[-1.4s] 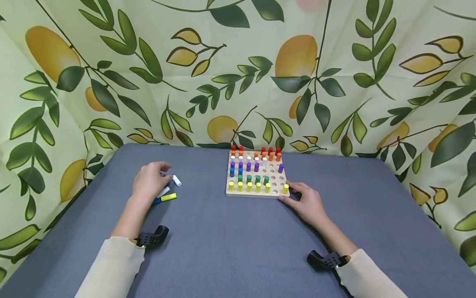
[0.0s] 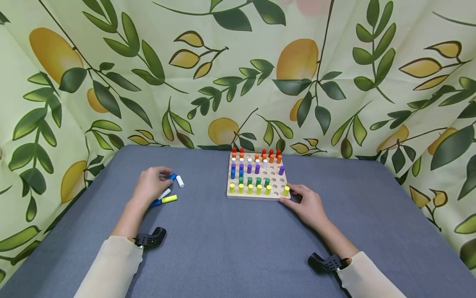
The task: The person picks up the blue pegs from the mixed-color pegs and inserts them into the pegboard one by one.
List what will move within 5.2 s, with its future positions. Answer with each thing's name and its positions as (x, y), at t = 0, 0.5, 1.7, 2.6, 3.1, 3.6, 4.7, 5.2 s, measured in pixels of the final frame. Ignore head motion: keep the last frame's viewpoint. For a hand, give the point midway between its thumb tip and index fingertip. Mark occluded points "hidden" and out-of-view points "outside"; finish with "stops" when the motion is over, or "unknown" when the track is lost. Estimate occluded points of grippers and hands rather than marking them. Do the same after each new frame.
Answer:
blue peg: (172, 177) (175, 175) (175, 169) (197, 153) (221, 151) (239, 154) (246, 162) (247, 165)
left hand: (171, 177) (176, 175) (177, 169) (201, 152) (226, 151) (243, 154) (251, 161) (251, 164)

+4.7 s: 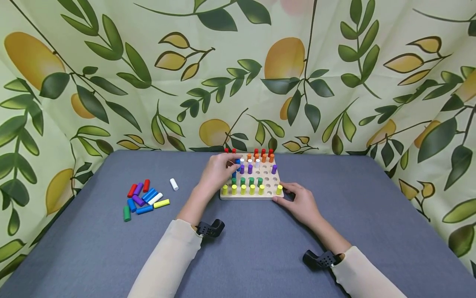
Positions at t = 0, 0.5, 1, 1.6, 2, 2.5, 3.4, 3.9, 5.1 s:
blue peg: (237, 162) (239, 165) (241, 168) (241, 170) (241, 170) (241, 172) stops
left hand: (242, 161) (243, 165) (245, 168) (246, 171) (247, 171) (246, 174) (245, 174) (243, 174) (199, 181)

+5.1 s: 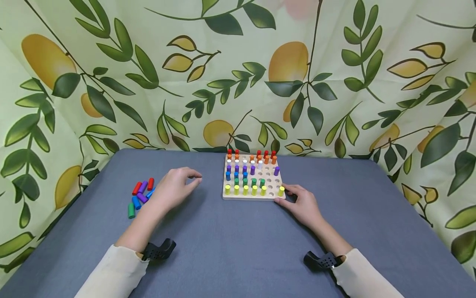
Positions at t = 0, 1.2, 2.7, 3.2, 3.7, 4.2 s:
left hand: (202, 180) (162, 189) stops

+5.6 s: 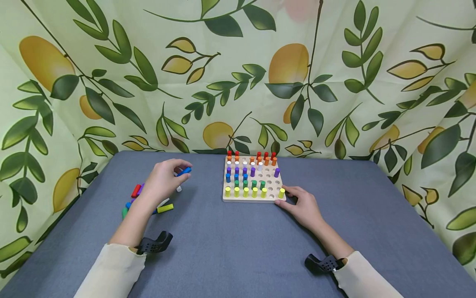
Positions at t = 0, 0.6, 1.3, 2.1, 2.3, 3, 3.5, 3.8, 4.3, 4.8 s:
blue peg: (185, 171) (216, 165) (246, 159) (249, 158) (249, 159) (249, 163) (250, 167) (251, 169) (252, 171) (251, 173)
left hand: (191, 171) (222, 166) (251, 161) (256, 160) (256, 161) (255, 164) (256, 169) (257, 170) (258, 173) (258, 175)

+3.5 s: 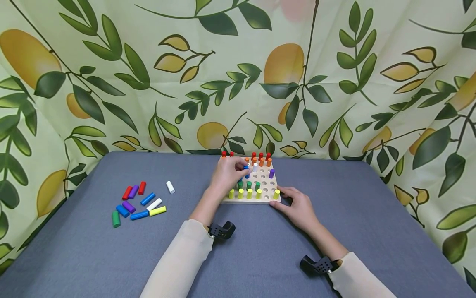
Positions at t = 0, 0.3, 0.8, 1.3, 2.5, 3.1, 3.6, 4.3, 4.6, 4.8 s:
blue peg: (245, 168) (246, 170) (247, 172) (247, 174) (247, 176) stops
left hand: (252, 170) (252, 171) (253, 174) (253, 176) (251, 178) (231, 168) (190, 174) (155, 184) stops

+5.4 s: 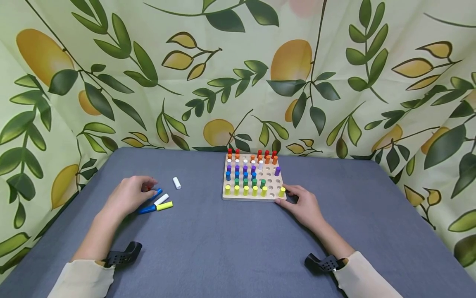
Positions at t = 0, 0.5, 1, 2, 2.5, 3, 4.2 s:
blue peg: (156, 193) (157, 192) (158, 192) (162, 178) (174, 174) (188, 167) (232, 164)
left hand: (157, 189) (157, 192) (159, 193) (164, 175) (177, 173) (193, 168) (237, 167)

